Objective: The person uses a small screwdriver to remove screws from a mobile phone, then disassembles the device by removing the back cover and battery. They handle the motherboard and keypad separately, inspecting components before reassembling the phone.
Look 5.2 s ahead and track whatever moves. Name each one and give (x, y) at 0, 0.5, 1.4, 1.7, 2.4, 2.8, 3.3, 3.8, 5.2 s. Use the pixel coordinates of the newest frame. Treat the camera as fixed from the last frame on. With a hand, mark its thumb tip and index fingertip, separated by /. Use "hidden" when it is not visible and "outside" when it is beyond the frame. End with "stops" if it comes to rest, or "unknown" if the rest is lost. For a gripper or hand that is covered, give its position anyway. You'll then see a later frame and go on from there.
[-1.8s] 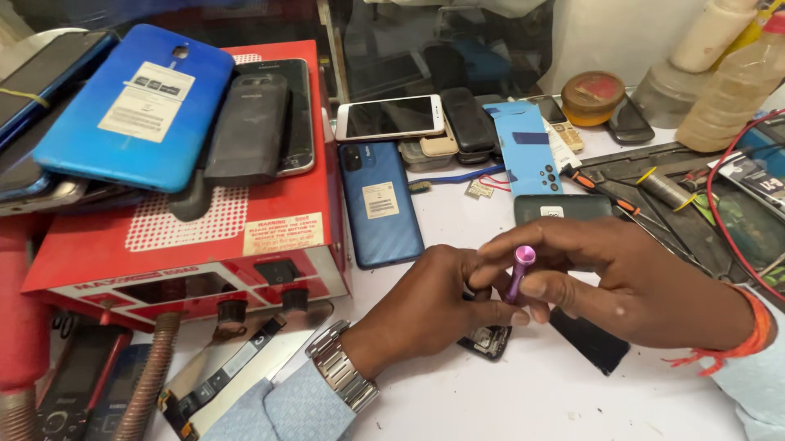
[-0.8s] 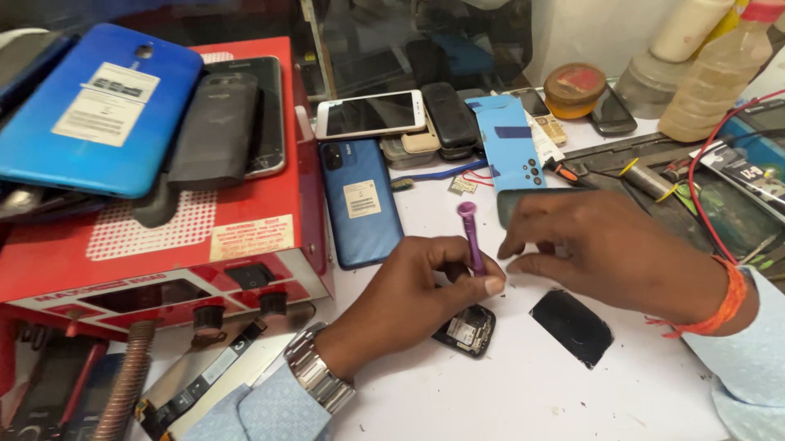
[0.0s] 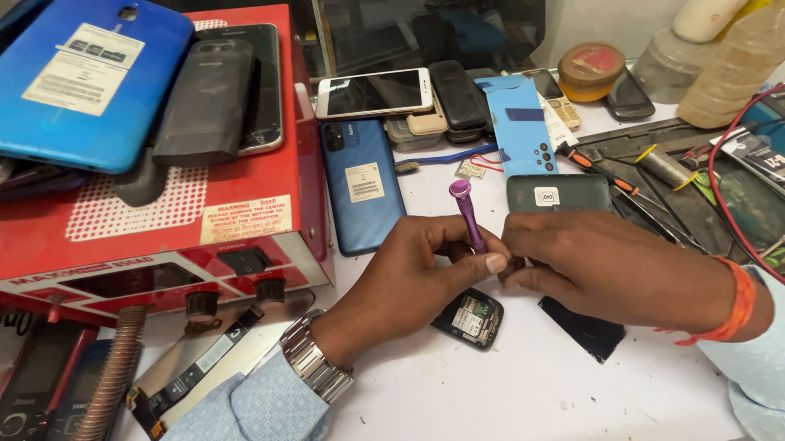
purple precision screwdriver: (472, 225) (446, 201) (445, 207) (452, 211) (465, 214) (462, 211) (404, 179) (398, 182) (410, 189)
small black keypad phone body: (464, 315) (459, 303) (452, 315) (461, 321) (473, 316) (478, 301) (455, 281) (445, 286) (449, 281)
left hand: (503, 265)/(503, 261) (481, 233)/(482, 230) (471, 246)/(469, 243) (478, 251)/(475, 247) (486, 258)/(483, 255) (492, 243)/(493, 244) (454, 205)/(451, 207) (439, 211)/(439, 216) (444, 218)/(444, 226)
right hand: (514, 291)/(512, 267) (510, 318)/(510, 310) (495, 351)/(496, 327) (514, 351)/(496, 330) (512, 350)/(507, 326) (507, 327)/(500, 283) (515, 262)/(514, 251) (492, 288)/(492, 268) (489, 290)/(488, 274)

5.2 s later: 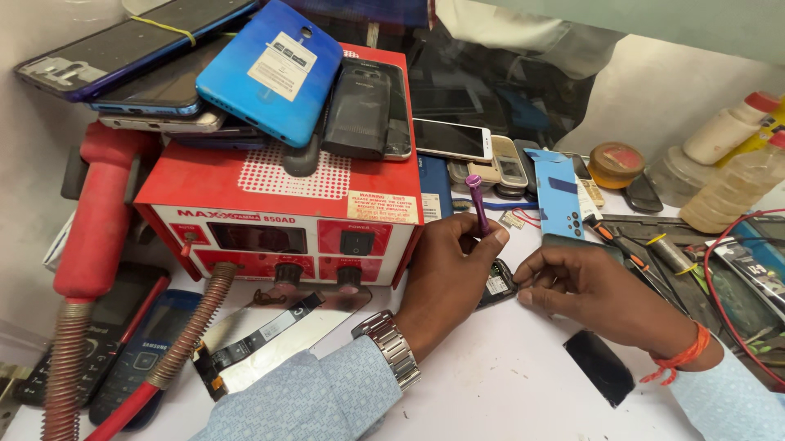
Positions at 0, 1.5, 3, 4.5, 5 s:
purple precision screwdriver: (480, 209) (485, 212) (488, 220) (541, 246) (594, 279)
small black keypad phone body: (491, 287) (497, 283) (480, 323) (507, 319) (509, 326)
left hand: (504, 234)/(497, 243) (509, 236)/(501, 241) (512, 244)/(501, 253) (536, 279)/(526, 271) (508, 301)/(536, 272)
right hand: (519, 300)/(517, 290) (525, 291)/(507, 259) (514, 323)/(491, 292) (559, 273)/(553, 232) (601, 274)/(589, 268)

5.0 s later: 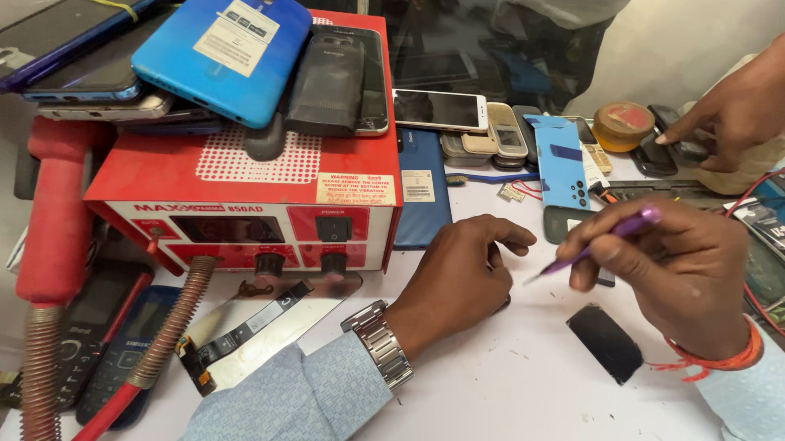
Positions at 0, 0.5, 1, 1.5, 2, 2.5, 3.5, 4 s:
purple precision screwdriver: (591, 249) (564, 268) (556, 270) (560, 273) (573, 256) (575, 264) (579, 264) (567, 259)
small black keypad phone body: (500, 304) (475, 323) (475, 323) (461, 328) (469, 324) (463, 322) stops
left hand: (499, 277)/(528, 244) (497, 282)/(525, 254) (497, 275)/(529, 258) (512, 281)/(534, 265) (553, 302)/(536, 288) (550, 307)/(540, 281) (551, 300)/(546, 284) (551, 306)/(538, 286)
right hand: (598, 243)/(585, 237) (572, 265)/(558, 258) (560, 271)/(546, 261) (547, 286)/(563, 270) (537, 272)/(566, 264) (555, 282)/(557, 268) (555, 289)/(568, 252) (553, 278)/(569, 258)

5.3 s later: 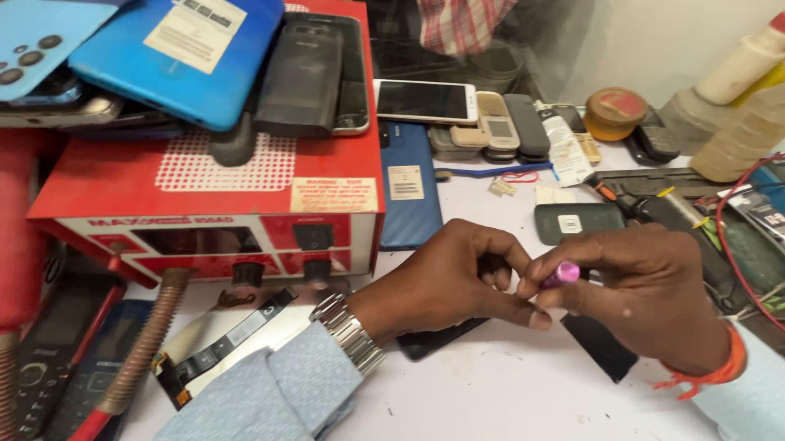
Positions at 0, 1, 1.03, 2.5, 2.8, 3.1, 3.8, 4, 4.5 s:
purple precision screwdriver: (552, 281) (577, 270) (577, 273) (596, 260) (620, 195) (618, 214) (543, 286) (532, 294) (530, 297)
small black keypad phone body: (442, 333) (457, 333) (457, 335) (466, 336) (465, 326) (466, 322) (463, 312) stops
left hand: (538, 324)/(528, 297) (548, 315)/(538, 293) (548, 315)/(537, 293) (523, 298)/(554, 280) (499, 257)/(528, 240) (489, 236)/(514, 227) (495, 228)/(515, 223) stops
right hand: (547, 292)/(545, 269) (540, 292)/(553, 252) (548, 293)/(553, 251) (604, 220)/(601, 215) (647, 174)/(621, 154) (643, 176)/(629, 138) (559, 282)/(544, 244) (542, 289)/(527, 252) (539, 296)/(526, 257)

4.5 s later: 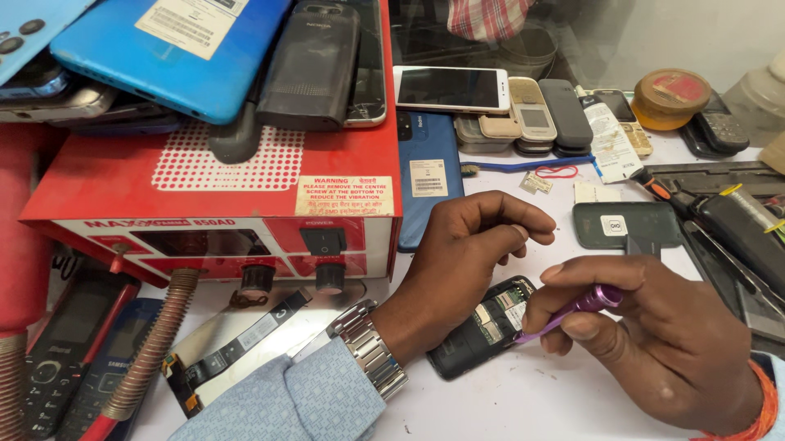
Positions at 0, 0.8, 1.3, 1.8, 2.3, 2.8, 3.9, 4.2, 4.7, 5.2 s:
purple precision screwdriver: (564, 318) (618, 261) (571, 271) (611, 267) (774, 217) (700, 248) (679, 262) (684, 267) (677, 269) (629, 243)
small black keypad phone body: (481, 327) (491, 328) (487, 328) (507, 314) (541, 321) (537, 366) (528, 367) (540, 382) (540, 382) (534, 384)
left hand: (521, 235)/(548, 229) (522, 233)/(550, 229) (457, 149)/(527, 187) (467, 141)/(527, 199) (531, 165)/(545, 197) (529, 432)/(498, 305) (499, 410)/(491, 331) (509, 427)/(505, 335) (512, 428)/(502, 338) (502, 429)/(491, 339)
right hand: (577, 318)/(561, 270) (612, 260)/(627, 237) (568, 263)/(559, 242) (614, 224)/(616, 205) outside (764, 192)/(743, 173) (716, 219)/(716, 196) (723, 230)/(722, 206) (712, 232)/(712, 206) (633, 246)/(637, 210)

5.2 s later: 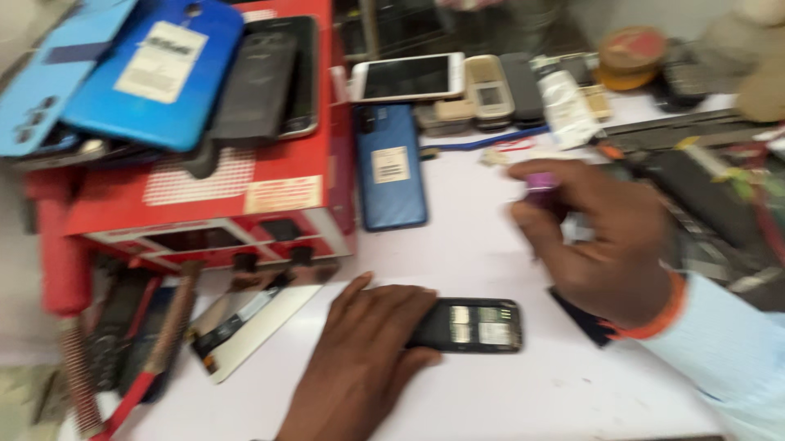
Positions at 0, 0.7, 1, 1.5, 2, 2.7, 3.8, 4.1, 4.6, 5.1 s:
purple precision screwdriver: (540, 206) (539, 352) (550, 375) stops
small black keypad phone body: (460, 325) (375, 366) (328, 391) (296, 413) (294, 395) (303, 437) outside outside (316, 434) outside
black phone battery: (570, 223) (570, 223) (556, 229) (592, 182) (464, 348) (498, 315) (396, 376) (389, 383) (384, 362) (383, 358)
left hand: (436, 360)/(425, 292) (354, 392)/(329, 311) (300, 410)/(268, 309) (257, 399)/(246, 323) (250, 382)/(257, 321) (240, 373)/(258, 311) (270, 371)/(288, 316) (272, 371)/(291, 317) (303, 391)/(284, 313) (255, 381)/(270, 321)
right hand: (517, 209)/(521, 180) (512, 385)/(527, 349) (556, 275)/(592, 251) (551, 223)/(596, 200) (426, 431)/(420, 384) (474, 380)/(476, 327) outside/(311, 426) outside (603, 370)/(609, 329) (559, 209)/(545, 189)

